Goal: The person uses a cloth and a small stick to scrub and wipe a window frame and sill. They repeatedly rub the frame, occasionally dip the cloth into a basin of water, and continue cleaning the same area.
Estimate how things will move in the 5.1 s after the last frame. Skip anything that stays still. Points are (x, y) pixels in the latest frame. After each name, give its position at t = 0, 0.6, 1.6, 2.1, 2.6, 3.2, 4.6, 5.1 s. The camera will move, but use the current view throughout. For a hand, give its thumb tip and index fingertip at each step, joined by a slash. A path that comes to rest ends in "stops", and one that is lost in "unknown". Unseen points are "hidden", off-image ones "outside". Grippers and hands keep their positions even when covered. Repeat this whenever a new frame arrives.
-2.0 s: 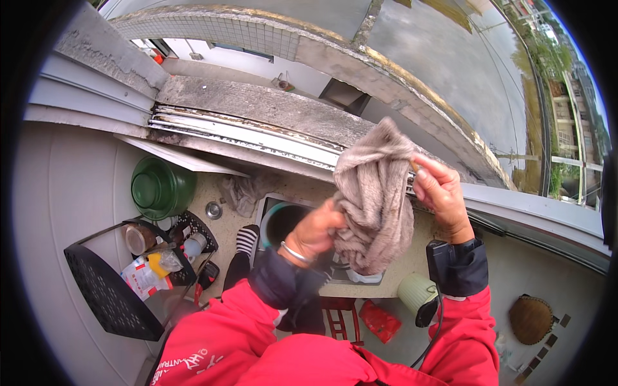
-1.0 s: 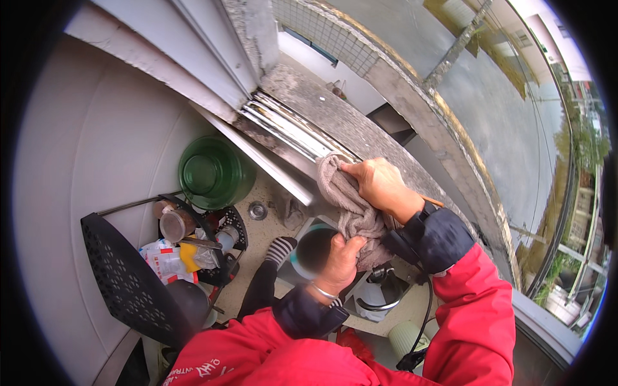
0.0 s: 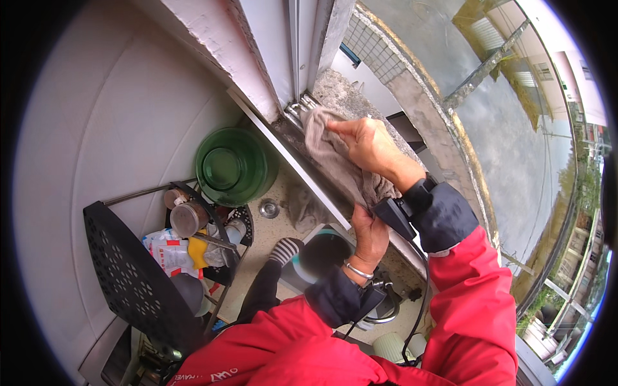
gray-brown cleaning cloth: (343, 164) (331, 156) (337, 161) (338, 153) (371, 191) (414, 280) (423, 285) (375, 211)
thin wooden stick: hidden hidden (391, 138) hidden hidden (443, 265) hidden hidden
left hand: (383, 199)/(380, 189) (384, 203)/(380, 197) (383, 199)/(382, 194) (382, 196)/(380, 192) (389, 222)/(386, 204) (406, 295)/(413, 284) (418, 316)/(426, 304) (384, 250)/(382, 233)
right hand: (344, 137)/(331, 125) (324, 130)/(317, 120) (339, 129)/(332, 125) (341, 123)/(329, 111) (383, 168)/(369, 158) (445, 274)/(440, 262) (446, 254)/(438, 244) (383, 169)/(372, 156)

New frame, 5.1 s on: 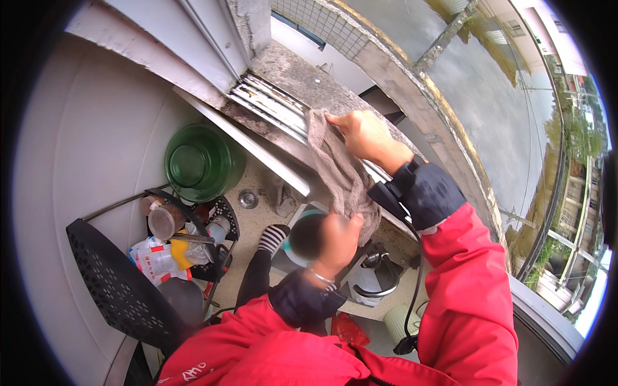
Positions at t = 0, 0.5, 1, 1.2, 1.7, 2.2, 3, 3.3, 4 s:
gray-brown cleaning cloth: (343, 176) (351, 188) (375, 245) (389, 256) (397, 296) (383, 304) (364, 290) (371, 289) (336, 271)
thin wooden stick: hidden (370, 132) (428, 248) (439, 265) (422, 301) (387, 325) (390, 305) (380, 299) (356, 301)
left hand: (359, 216)/(355, 197) (356, 239)/(357, 217) (355, 271)/(358, 251) (356, 278)/(361, 248) (392, 310)/(404, 283) (373, 303)/(394, 280) (370, 281)/(366, 273) (376, 288)/(371, 278) (337, 280)/(334, 268)
right hand: (343, 132)/(330, 121) (381, 149)/(373, 133) (428, 257)/(428, 244) (437, 271)/(442, 259) (422, 307)/(423, 298) (390, 329)/(382, 318) (393, 314)/(393, 303) (383, 307)/(383, 298) (435, 239)/(434, 232)

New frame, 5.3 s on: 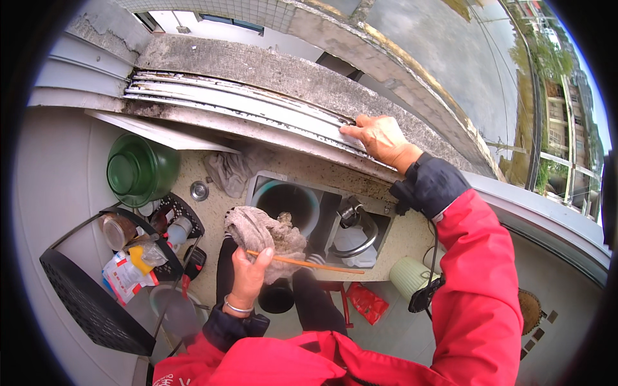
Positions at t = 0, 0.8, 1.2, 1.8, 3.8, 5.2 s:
gray-brown cleaning cloth: (266, 239) (271, 252) (258, 251) (259, 253) (274, 242) (258, 237)
thin wooden stick: (305, 263) (308, 268) (295, 266) (292, 271) (303, 261) (291, 251)
left hand: (268, 249)/(267, 239) (271, 259)/(268, 246) (257, 258)/(251, 244) (253, 256)/(247, 238) (273, 245)/(270, 234) (257, 241)/(255, 231)
right hand: (361, 135)/(344, 130) (369, 144)/(367, 138) (356, 214)/(351, 205) (366, 249)/(364, 239) (408, 161)/(409, 153) (355, 129)/(349, 126)

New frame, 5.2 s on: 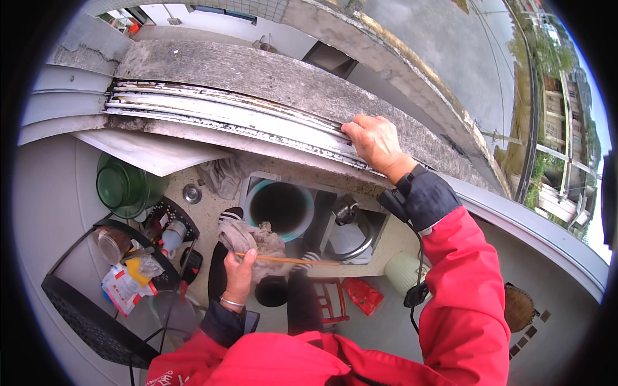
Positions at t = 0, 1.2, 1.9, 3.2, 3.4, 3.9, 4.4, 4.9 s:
gray-brown cleaning cloth: (253, 246) (282, 253) (303, 264) (345, 232) (339, 226) (269, 134) (153, 100) (143, 100)
thin wooden stick: (287, 260) (303, 262) (327, 277) (443, 246) (448, 233) (367, 98) (189, 22) (212, 56)
left hand: (253, 250)/(250, 240) (279, 246)/(279, 239) (303, 265)/(294, 248) (317, 235)/(326, 207) (303, 221)/(319, 201) (230, 140)/(234, 113) (128, 99)/(129, 95) (142, 107)/(131, 104)
right hand: (353, 136)/(346, 132) (434, 305)/(438, 301) (327, 283)/(326, 270) (399, 248)/(383, 232) (397, 234)/(383, 220) (339, 123)/(337, 117) (188, 61)/(199, 39) (169, 69)/(162, 68)

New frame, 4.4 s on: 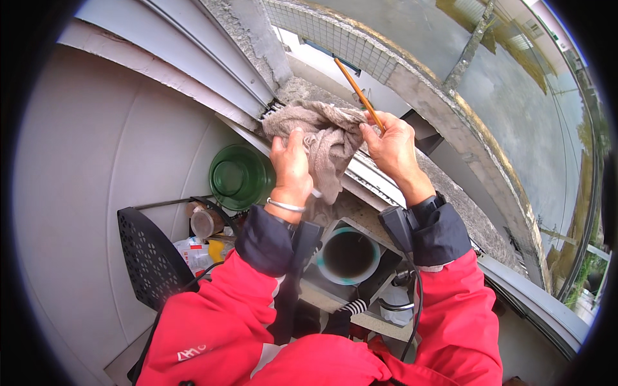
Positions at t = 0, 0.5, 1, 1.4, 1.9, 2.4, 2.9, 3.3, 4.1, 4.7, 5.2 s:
gray-brown cleaning cloth: (321, 140) (307, 133) (296, 125) (294, 123) (297, 124) (288, 122) (288, 125) (287, 126) (286, 129) (293, 130) (304, 130)
thin wooden stick: (363, 98) (367, 127) (350, 117) (348, 110) (360, 107) (346, 101) (348, 107) (346, 105) (344, 109) (357, 105) (374, 130)
left hand: (299, 127)/(295, 123) (308, 139)/(298, 132) (301, 146)/(297, 137) (304, 147)/(299, 139) (306, 151)/(304, 144) (301, 151)/(298, 143) (295, 151)/(292, 143) (299, 155)/(298, 146) (303, 160)/(302, 151) (303, 161)/(300, 151) (313, 166)/(312, 159)
right hand: (358, 128)/(366, 113) (334, 121)/(325, 116) (310, 115)/(300, 110) (311, 112)/(312, 114) (313, 110)/(314, 111) (305, 105)/(306, 107) (305, 107)/(308, 109) (303, 111)/(301, 113) (302, 117)/(294, 117) (313, 113)/(303, 113) (332, 131)/(328, 131)

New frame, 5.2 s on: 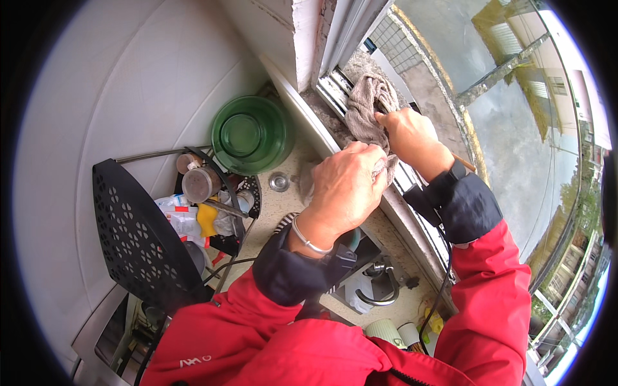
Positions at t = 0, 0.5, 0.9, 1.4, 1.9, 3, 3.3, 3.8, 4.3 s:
gray-brown cleaning cloth: (369, 118) (381, 134) (346, 120) (346, 121) (389, 148) (373, 138) (393, 171) (426, 219) (439, 241)
thin wooden stick: (433, 147) (400, 133) (408, 124) (417, 119) (449, 182) (384, 110) (417, 158) (451, 254) (442, 281)
left hand: (381, 170)/(380, 161) (392, 200)/(395, 187) (369, 172)/(370, 145) (373, 171)/(375, 148) (403, 212)/(408, 193) (390, 207)/(400, 186) (396, 241)/(405, 205) (410, 263)/(402, 215) (433, 256)/(442, 248)
right hand: (390, 128)/(384, 125) (405, 145)/(394, 133) (365, 101)/(351, 89) (356, 103)/(357, 105) (400, 169)/(397, 163) (383, 124)/(377, 108) (416, 171)/(414, 152) (447, 263)/(451, 244) (436, 289)/(446, 276)

